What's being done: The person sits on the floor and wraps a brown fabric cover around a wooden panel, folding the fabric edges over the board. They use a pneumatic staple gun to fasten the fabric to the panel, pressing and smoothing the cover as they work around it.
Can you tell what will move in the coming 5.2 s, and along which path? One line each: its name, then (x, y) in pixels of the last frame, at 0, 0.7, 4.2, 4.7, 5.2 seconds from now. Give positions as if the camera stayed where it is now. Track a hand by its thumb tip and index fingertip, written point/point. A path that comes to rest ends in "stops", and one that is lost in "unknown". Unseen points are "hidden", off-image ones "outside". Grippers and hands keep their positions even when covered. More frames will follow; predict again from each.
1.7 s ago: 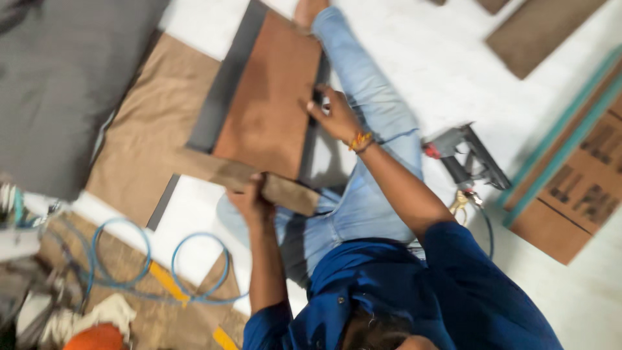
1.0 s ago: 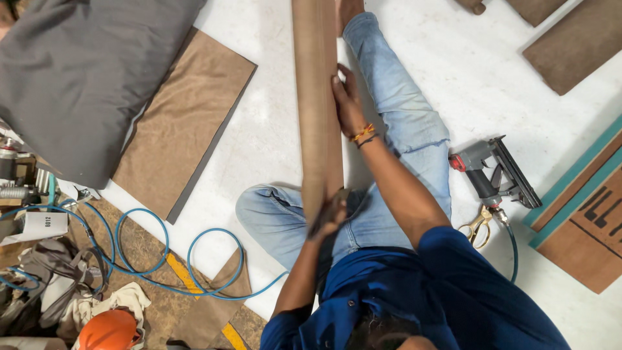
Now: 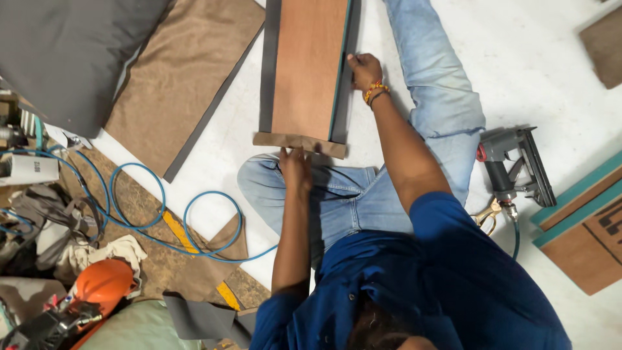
wooden panel with brown fabric cover: (308, 63) (297, 84) hidden hidden (297, 80)
grey and red pneumatic staple gun: (513, 163) (513, 163) (389, 98) (428, 76) (472, 52)
left hand: (298, 140)/(289, 133) (323, 117)/(316, 71) unknown
right hand: (339, 41)/(346, 50) (332, 89)/(340, 94) (380, 99)/(379, 99) unknown

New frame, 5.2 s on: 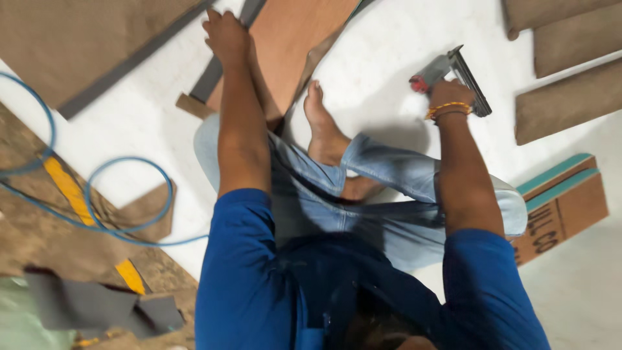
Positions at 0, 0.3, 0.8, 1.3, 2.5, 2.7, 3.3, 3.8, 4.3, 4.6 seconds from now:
wooden panel with brown fabric cover: (287, 44) (291, 33) (325, 47) (334, 51) (300, 50) (298, 44) (313, 59) (307, 62) (320, 59) (318, 75)
left hand: (240, 8)/(232, 6) (242, 6)/outside (318, 33)/(318, 15) (333, 55)/(327, 42) (296, 30)/(293, 8) (309, 46)/(296, 4) (325, 48)/(300, 6) (317, 55)/(302, 9) (318, 1)/outside (336, 14)/outside
right hand: (428, 81)/(433, 77) (343, 81)/(349, 67) (285, 87)/(299, 59) (328, 87)/(332, 58) (298, 83)/(309, 58) (297, 83)/(304, 56) (323, 20)/(317, 31) (324, 11)/(315, 23) (340, 26)/(328, 27) (338, 31)/(329, 34)

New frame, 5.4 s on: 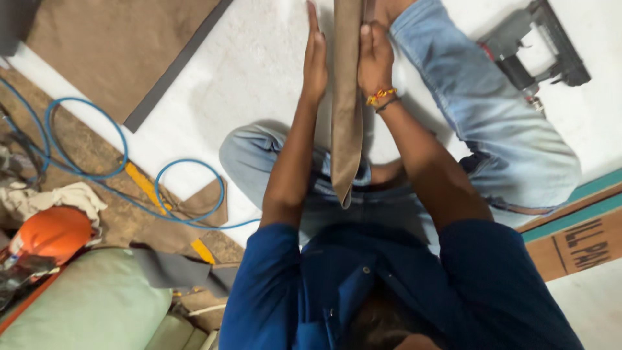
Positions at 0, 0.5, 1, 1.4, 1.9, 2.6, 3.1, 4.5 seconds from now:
wooden panel with brown fabric cover: (348, 68) (340, 65) (333, 91) (335, 85) (335, 81) (331, 82) (349, 49) (330, 46)
grey and red pneumatic staple gun: (535, 49) (535, 49) (535, 49) (524, 45) (422, 10) (389, 16) (494, 17) (516, 1)
left hand: (333, 27)/outside (342, 37)/outside (328, 32)/(322, 19) (331, 39)/(320, 18) (331, 46)/(314, 16) (337, 46)/(314, 6) (370, 31)/outside outside
right hand: (366, 17)/(360, 23) (343, 16)/(341, 8) unknown

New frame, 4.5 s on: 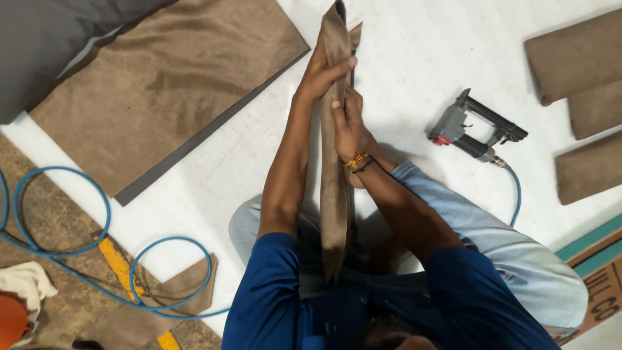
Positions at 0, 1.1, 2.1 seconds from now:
wooden panel with brown fabric cover: (336, 141) (335, 133) (355, 128)
left hand: (353, 62)/(330, 21) (341, 73)/(314, 16) outside/(370, 12)
right hand: (335, 104)/(338, 86) outside outside/(375, 2)

